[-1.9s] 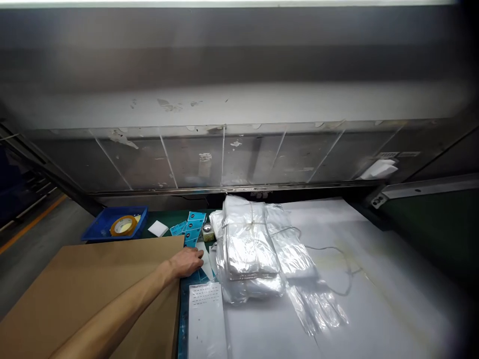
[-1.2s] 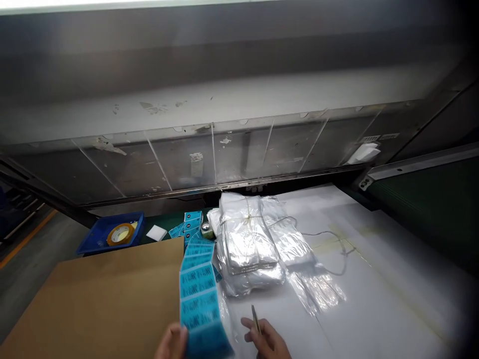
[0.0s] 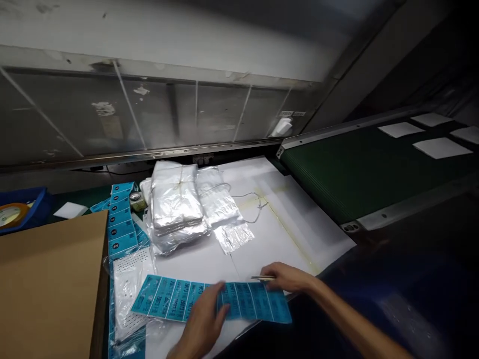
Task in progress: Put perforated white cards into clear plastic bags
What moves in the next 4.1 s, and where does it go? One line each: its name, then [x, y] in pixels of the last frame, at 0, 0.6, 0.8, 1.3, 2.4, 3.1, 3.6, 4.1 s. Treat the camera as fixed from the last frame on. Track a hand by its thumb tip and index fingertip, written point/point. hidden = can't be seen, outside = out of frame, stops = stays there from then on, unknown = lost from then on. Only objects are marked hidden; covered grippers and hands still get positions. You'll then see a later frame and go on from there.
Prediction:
strip of blue labels with printed numbers: [210, 301] [207, 265] [218, 301] [164, 275] [148, 275] stops
slim craft knife: [263, 278] [263, 249] [238, 272] [196, 267] hidden [194, 282] stops
left hand: [227, 309]/[227, 291] [201, 267]/[198, 263] [174, 296]/[171, 292] [123, 267]/[113, 266] [179, 280]/[178, 269] [172, 281]/[176, 269] stops
right hand: [272, 290]/[267, 289] [263, 257]/[250, 243] [242, 294]/[225, 270] [196, 267]/[193, 264] unknown

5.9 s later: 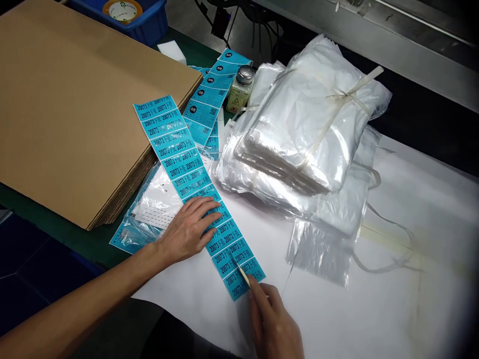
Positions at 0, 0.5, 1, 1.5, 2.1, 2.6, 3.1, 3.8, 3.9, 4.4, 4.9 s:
strip of blue labels with printed numbers: [194, 187] [193, 187] [193, 187] [193, 187] [193, 186] [196, 187] [206, 189] [220, 215] stops
slim craft knife: [244, 276] [249, 285] [254, 293] [257, 299] [263, 310] [270, 321] [280, 324] [261, 280] [261, 279] [263, 277] [257, 283]
left hand: [213, 227]/[224, 216] [214, 227]/[224, 216] [214, 227]/[224, 216] [214, 228]/[223, 216] [215, 229]/[224, 216] [214, 231]/[224, 217] [241, 284]/[261, 284] [244, 264]/[265, 267] stops
right hand: [255, 299]/[248, 276] [263, 312]/[255, 285] [268, 321]/[259, 292] [273, 332]/[264, 301] [280, 345]/[270, 313] outside/[278, 325] [275, 344]/[269, 328] [255, 299]/[265, 281] [254, 297]/[266, 280] [255, 296]/[264, 279] [249, 303]/[260, 285]

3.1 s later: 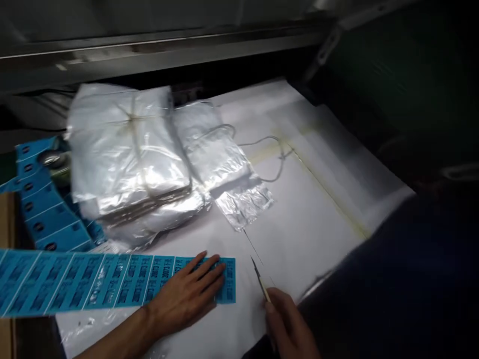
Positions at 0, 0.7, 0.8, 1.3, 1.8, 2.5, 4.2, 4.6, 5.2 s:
strip of blue labels with printed numbers: [116, 281] [149, 282] [148, 282] [147, 282] [148, 283] [148, 285] [147, 289] [147, 288] [135, 286]
slim craft knife: [262, 284] [231, 273] [230, 272] [229, 269] [231, 278] [234, 293] [240, 317] [229, 308] [210, 279]
left hand: [219, 298]/[230, 278] [214, 276]/[226, 261] [214, 276]/[225, 261] [213, 275]/[225, 260] [214, 276]/[226, 261] [215, 276]/[226, 261] [213, 277]/[229, 269] [205, 272]/[214, 267] [196, 272]/[204, 264]
right hand: [265, 307]/[261, 295] [236, 293]/[233, 270] [235, 292]/[233, 268] [234, 291]/[232, 269] [236, 301]/[235, 276] [240, 319]/[237, 292] [248, 353]/[243, 321] [230, 333]/[227, 306] [213, 298]/[214, 274]

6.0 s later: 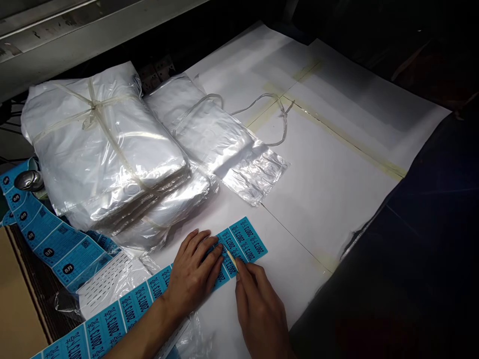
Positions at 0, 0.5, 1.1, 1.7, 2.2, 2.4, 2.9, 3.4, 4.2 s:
strip of blue labels with printed numbers: [150, 295] [146, 299] [146, 299] [143, 302] [140, 304] [138, 305] [149, 300] stops
slim craft knife: [232, 259] [235, 265] [242, 277] [250, 291] [257, 303] [261, 307] [249, 274] [232, 260] [233, 262]
left hand: [218, 259]/[225, 247] [219, 259]/[225, 247] [219, 260]/[225, 249] [219, 260]/[225, 249] [219, 260]/[224, 249] [218, 269]/[225, 247] stops
right hand: [241, 279]/[235, 257] [243, 286]/[238, 262] [252, 298]/[244, 273] [264, 320]/[255, 292] [270, 337]/[262, 306] [276, 345]/[265, 314] [261, 296]/[252, 268] [239, 279]/[234, 256] [242, 282]/[236, 258]

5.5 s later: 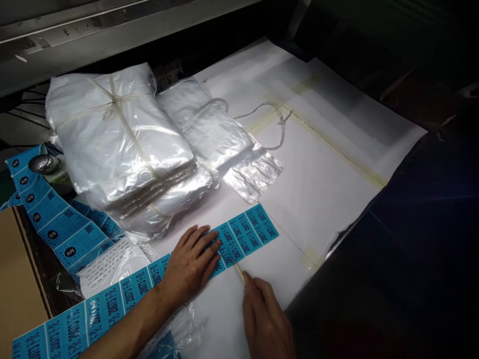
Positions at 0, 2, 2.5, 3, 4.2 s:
strip of blue labels with printed numbers: [145, 283] [148, 263] [127, 280] [89, 302] [16, 328]
slim craft knife: [240, 274] hidden [135, 259] [152, 243] [171, 240]
left hand: [216, 257]/[222, 244] [187, 275]/[187, 245] [163, 307]/[150, 269] [119, 332]/[112, 288] [157, 245]/[165, 264]

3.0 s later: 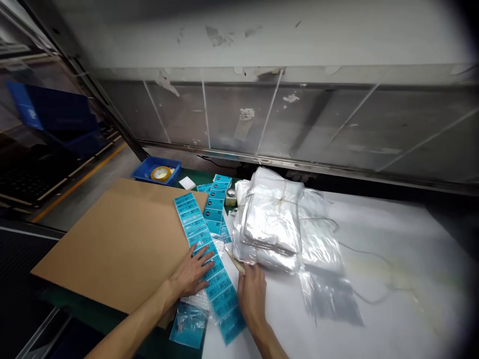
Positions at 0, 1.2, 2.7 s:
strip of blue labels with printed numbers: [207, 259] [214, 253] [219, 257]
slim craft knife: [237, 263] [246, 273] [246, 273]
left hand: [207, 285]/[217, 265] [260, 277]/[252, 286] [259, 288]/[247, 291]
right hand: [243, 278]/[244, 268] [276, 286]/[268, 297] [267, 280]/[262, 297]

